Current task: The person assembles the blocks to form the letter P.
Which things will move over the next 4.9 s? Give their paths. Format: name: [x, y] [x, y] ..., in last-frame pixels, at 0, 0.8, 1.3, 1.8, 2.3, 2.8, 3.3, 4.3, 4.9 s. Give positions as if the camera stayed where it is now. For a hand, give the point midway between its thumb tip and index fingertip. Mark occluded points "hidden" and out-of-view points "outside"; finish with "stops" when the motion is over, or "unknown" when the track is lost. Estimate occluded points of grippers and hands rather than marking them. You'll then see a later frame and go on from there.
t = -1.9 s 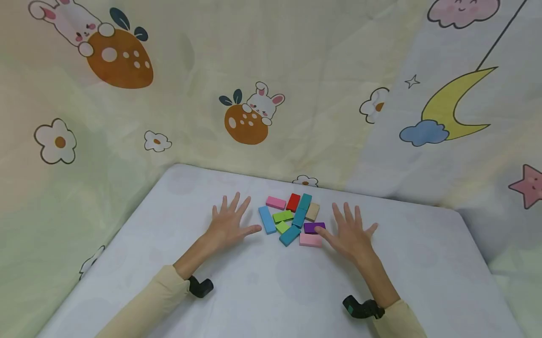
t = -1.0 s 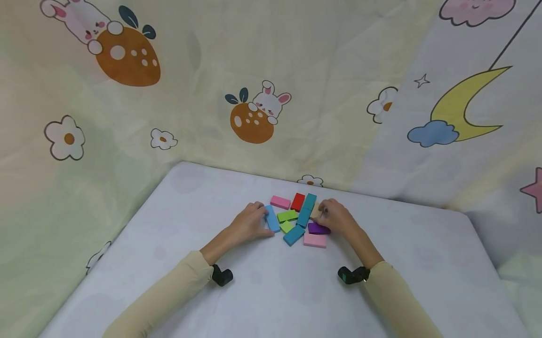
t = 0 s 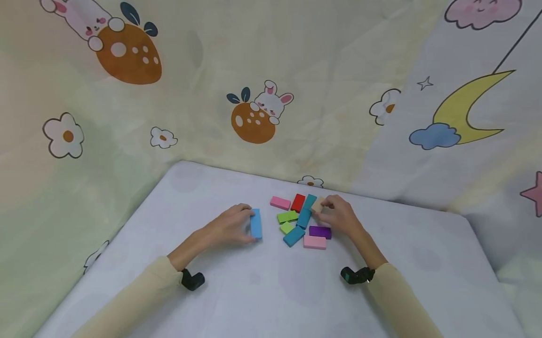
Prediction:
light blue block: [256, 224] [195, 249] [190, 252] stops
natural wood block: [318, 206] [228, 216] [203, 226] [201, 225] [200, 227] [202, 226] stops
left hand: [255, 228] [192, 254] [187, 257] [186, 258] [187, 258] [190, 257] [195, 250] stops
right hand: [320, 211] [231, 224] [203, 231] [205, 235] [203, 232] [204, 233] [211, 228] [320, 244] [325, 242]

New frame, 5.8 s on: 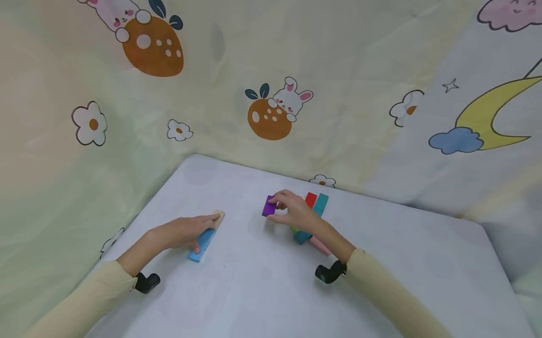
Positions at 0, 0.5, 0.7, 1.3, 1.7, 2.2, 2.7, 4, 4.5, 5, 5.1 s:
purple block: [269, 207] [228, 201] stops
left hand: [209, 241] [210, 238] [210, 237] [210, 235] [210, 236] [212, 232] [217, 227] stops
right hand: [270, 212] [227, 205] [224, 206] [222, 206] [223, 208] [229, 203] [231, 202] [322, 246] [325, 257] [321, 260] [316, 258]

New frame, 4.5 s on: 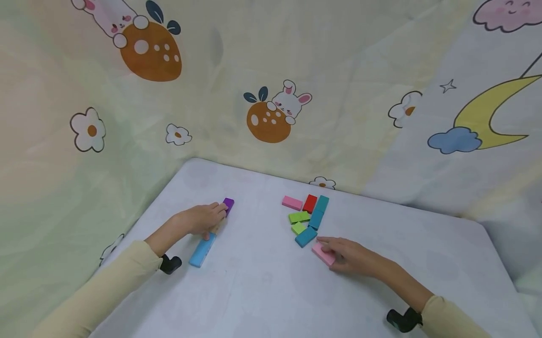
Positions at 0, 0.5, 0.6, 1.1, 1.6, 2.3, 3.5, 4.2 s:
light pink block: [324, 253] [322, 257] [316, 254] [263, 218] [233, 193] stops
right hand: [326, 259] [323, 262] [318, 261] [263, 221] [233, 194] [231, 194] [283, 205] [326, 209]

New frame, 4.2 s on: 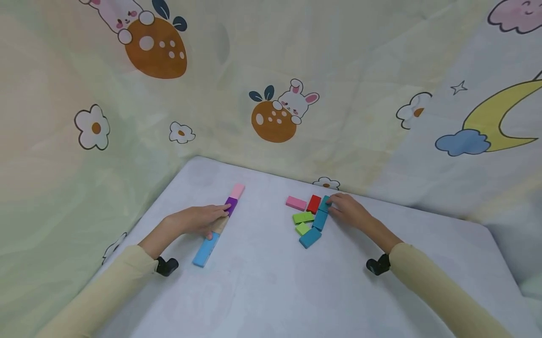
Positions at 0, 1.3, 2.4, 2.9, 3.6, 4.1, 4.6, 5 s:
teal green block: [325, 204] [280, 198] [244, 176] stops
right hand: [331, 210] [285, 204] [245, 177] [243, 179] [244, 179] [271, 186] [308, 230] [315, 226]

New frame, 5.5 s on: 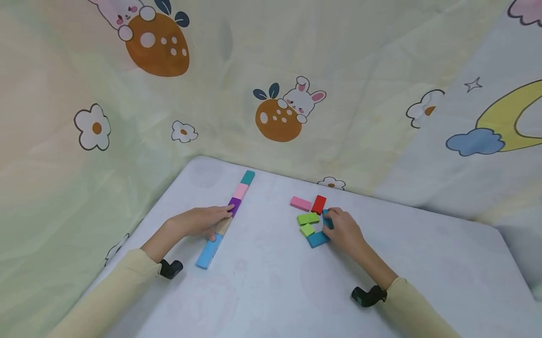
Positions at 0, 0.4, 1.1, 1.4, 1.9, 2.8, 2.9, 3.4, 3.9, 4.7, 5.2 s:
teal blue block: [328, 219] [331, 217] [295, 196] [266, 184] [260, 180] stops
red block: [318, 205] [318, 205] [318, 205] [318, 205] [318, 205] [315, 208] [315, 209] [326, 212] [278, 202] [274, 193] [275, 194]
right hand: [326, 224] [331, 223] [295, 198] [268, 186] [260, 182] [302, 197] [315, 209] [329, 214] [280, 205] [275, 199] [283, 193]

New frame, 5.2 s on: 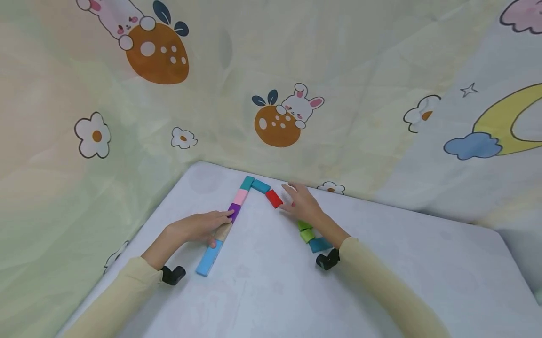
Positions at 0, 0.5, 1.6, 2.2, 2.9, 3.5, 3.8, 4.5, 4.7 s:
darker pink block: [301, 209] [300, 209] [282, 220] stops
teal blue block: [319, 245] [319, 245] [319, 245] [319, 245] [320, 255] [327, 266] [320, 270] [270, 243] [272, 240]
right hand: [283, 198] [300, 212] [283, 226] [281, 223] [302, 233] [328, 266] [319, 266] [273, 244] [277, 242]

